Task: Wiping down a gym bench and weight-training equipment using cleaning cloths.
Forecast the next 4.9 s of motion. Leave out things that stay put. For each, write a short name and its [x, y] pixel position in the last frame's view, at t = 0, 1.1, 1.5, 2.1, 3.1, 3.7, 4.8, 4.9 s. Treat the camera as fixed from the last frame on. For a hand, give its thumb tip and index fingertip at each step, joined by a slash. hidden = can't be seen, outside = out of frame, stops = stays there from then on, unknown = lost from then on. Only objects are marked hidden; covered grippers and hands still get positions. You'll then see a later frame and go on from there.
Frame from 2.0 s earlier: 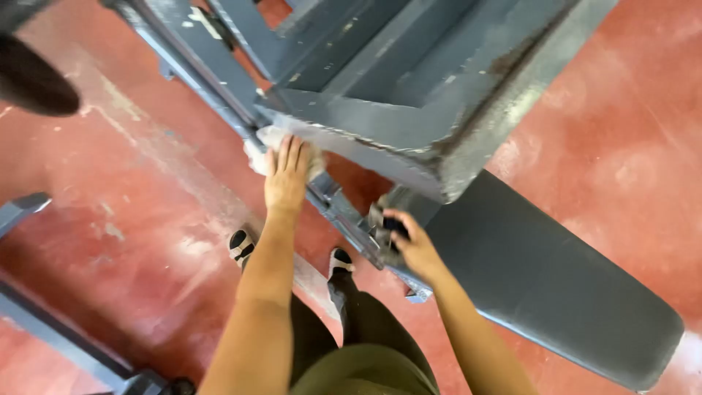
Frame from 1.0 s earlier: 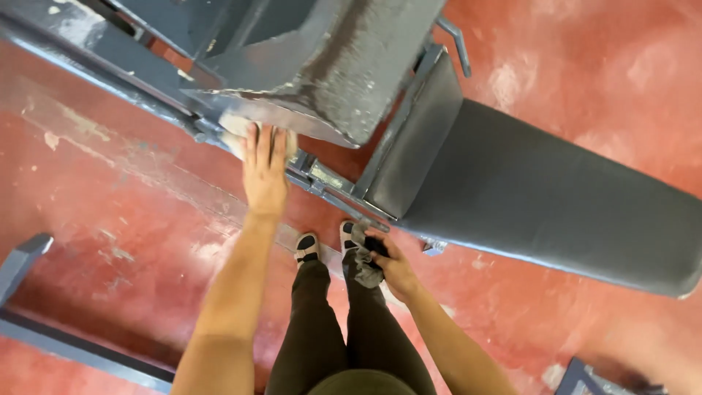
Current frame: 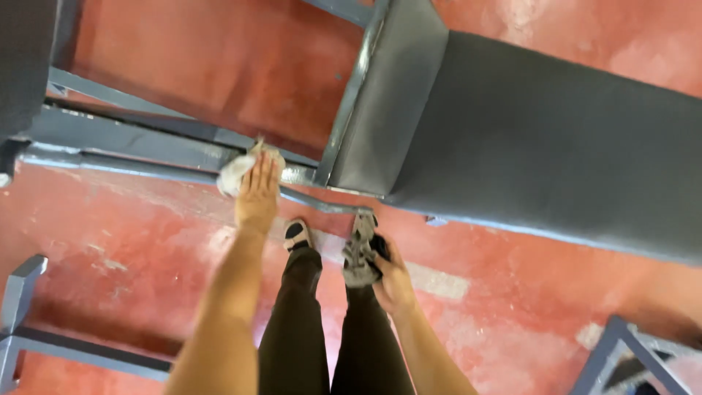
off-white cleaning cloth: [250, 171] [267, 203] [325, 208] [323, 201] [283, 164] [333, 158] [382, 29] [385, 21]
gray rag with black pad: [363, 251] [353, 220] [380, 228] [392, 233] [328, 210] [370, 101] [395, 70] [394, 72]
left hand: [270, 187]/[274, 161] [271, 216]/[283, 189] [312, 213]/[322, 207] [338, 212]/[345, 209] [293, 173]/[309, 159] [351, 184]/[338, 146] unknown
right hand: [371, 255]/[374, 232] [356, 223]/[355, 197] [390, 229]/[394, 212] [406, 232]/[411, 218] [326, 234]/[326, 199] [368, 121]/[381, 87] [403, 48]/[415, 64] [402, 47]/[414, 64]

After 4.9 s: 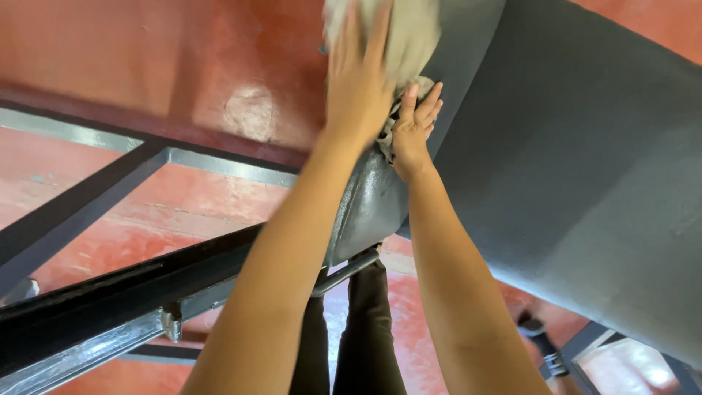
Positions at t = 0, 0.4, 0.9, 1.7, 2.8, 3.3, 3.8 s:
off-white cleaning cloth: [386, 33] [332, 206] [351, 152] [390, 44] [413, 41] [405, 155] [382, 214]
gray rag with black pad: [401, 116] [402, 140] [408, 136] [396, 168] [411, 221] [435, 217] [429, 234]
left hand: [383, 73]/[385, 8] [347, 230]/[352, 194] unknown
right hand: [416, 90]/[437, 87] [410, 123]/[432, 102] [413, 129]/[431, 108] [402, 157]/[423, 139] [428, 223]/[424, 211] [445, 226]/[449, 213] [445, 235]/[446, 218]

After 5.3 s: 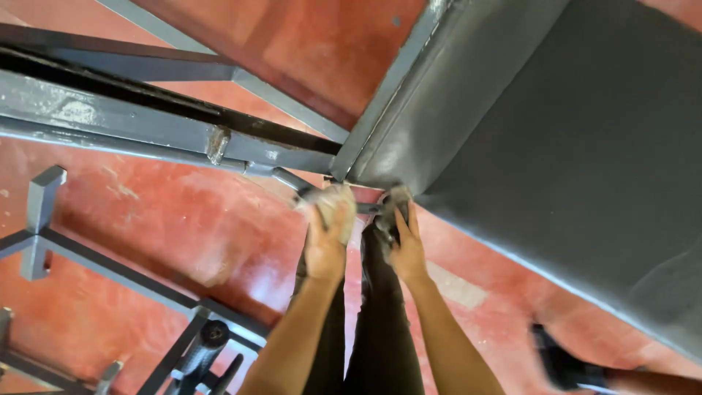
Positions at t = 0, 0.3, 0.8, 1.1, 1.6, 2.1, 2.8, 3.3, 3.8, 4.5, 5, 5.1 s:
off-white cleaning cloth: [330, 211] [316, 218] [381, 238] [371, 67] [419, 117] [464, 12] [448, 33] [446, 35] [450, 24] [450, 21] [444, 35] [447, 19]
gray rag with black pad: [393, 215] [360, 157] [426, 155] [396, 136] [482, 125] [496, 100] [547, 10] outside [480, 98] [430, 162] outside [500, 20]
left hand: [335, 236]/[343, 203] [317, 239]/[298, 211] [371, 249]/[371, 223] [367, 122]/[382, 87] [423, 151]/[444, 122] [453, 56]/outside [443, 69]/[458, 17] [446, 62]/[461, 14] [441, 50]/[466, 9] [443, 41]/[468, 3] [432, 81]/[456, 19] [439, 50]/[463, 8]
right hand: [398, 241]/[395, 207] [359, 198]/[349, 163] [423, 192]/[421, 155] [384, 184]/[371, 146] [485, 164]/[509, 119] [493, 120]/[520, 95] outside outside [495, 69]/[497, 80] [443, 135]/[448, 151] outside [472, 39]/[499, 16]

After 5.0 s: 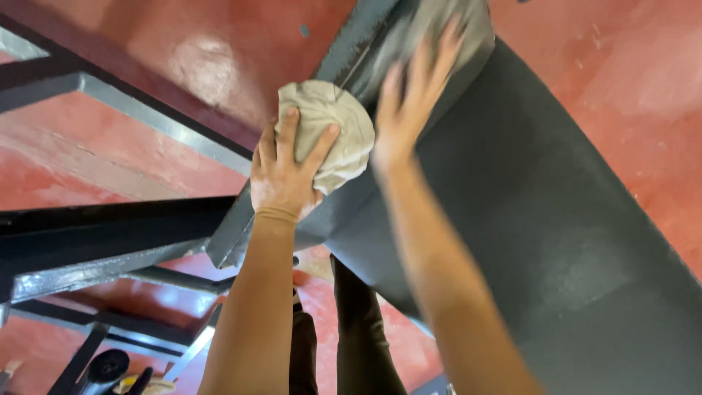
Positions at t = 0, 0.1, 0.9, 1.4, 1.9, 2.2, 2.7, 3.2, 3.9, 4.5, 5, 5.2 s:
off-white cleaning cloth: [326, 132] [323, 128] [325, 129] [326, 137] [335, 143] [317, 199] [374, 383] [461, 359] [467, 388] [380, 290] [345, 256] [350, 267]
gray rag with black pad: [428, 46] [388, 130] [410, 88] [416, 135] [339, 221] [392, 296] outside [531, 392] [520, 367] [494, 355] [474, 338] [476, 336]
left hand: [315, 177]/[337, 124] [317, 158]/[340, 124] [318, 153]/[342, 123] [322, 159]/[343, 132] [312, 177]/[343, 133] [311, 234]/[320, 205] outside/[355, 363] [494, 379]/[480, 352] outside/[476, 384] [404, 297]/[384, 278] [355, 255]/[339, 244] [365, 257]/[349, 246]
right hand: [398, 66]/[429, 37] [356, 147]/[387, 124] [367, 110]/[396, 83] [432, 113]/[438, 117] [329, 243]/[336, 216] [399, 315]/[388, 296] outside outside/[501, 382] [498, 374]/[490, 358] [481, 365]/[464, 345] [467, 354]/[448, 333] [467, 351]/[449, 331]

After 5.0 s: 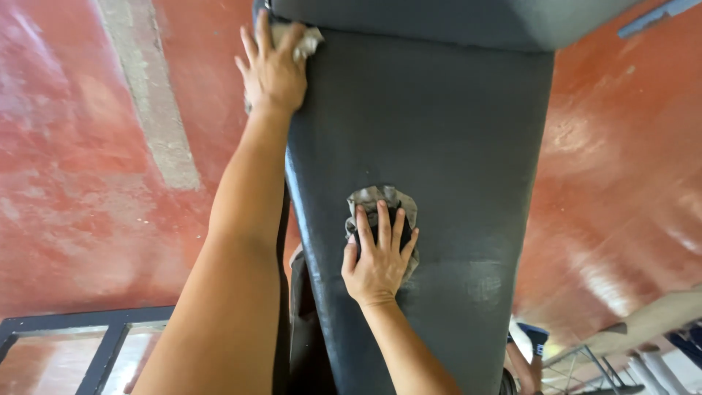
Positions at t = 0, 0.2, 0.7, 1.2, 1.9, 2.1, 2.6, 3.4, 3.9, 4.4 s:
off-white cleaning cloth: [287, 49] [282, 66] [377, 343] outside outside [295, 385] outside [282, 174] [265, 66] [270, 139]
gray rag with black pad: [382, 226] [383, 226] [448, 299] outside outside outside outside [325, 180] [304, 98] [320, 144]
left hand: [300, 63]/[301, 27] [316, 73]/[314, 42] [395, 378]/[420, 358] outside outside outside/[301, 365] outside [304, 188]/[287, 151] [279, 81]/[263, 40] [297, 160]/[287, 123]
right hand: [349, 243]/[359, 207] [351, 240]/[361, 206] [429, 308]/[431, 289] outside outside outside outside [310, 192]/[306, 166] [292, 109]/[290, 82] [307, 159]/[299, 136]

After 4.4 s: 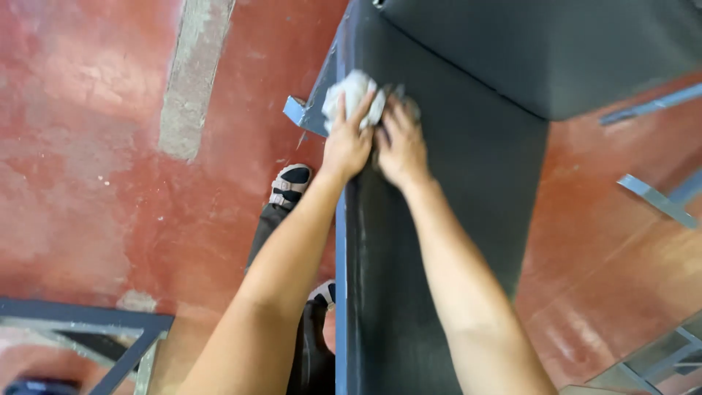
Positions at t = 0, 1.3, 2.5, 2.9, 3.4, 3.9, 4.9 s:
off-white cleaning cloth: [352, 101] outside outside [486, 339] [524, 206] [532, 155] [451, 161]
gray rag with black pad: [396, 118] outside outside [490, 308] [517, 204] [530, 163] [479, 156]
left hand: [368, 128]/[375, 91] outside outside [505, 367]/[507, 336] [536, 230]/[539, 209] [547, 178]/[549, 157] [462, 180]/[463, 162]
right hand: [377, 129]/[381, 105] outside outside/[478, 392] [492, 309]/[499, 292] [516, 201]/[524, 193] [533, 157]/[537, 151] [453, 164]/[455, 144]

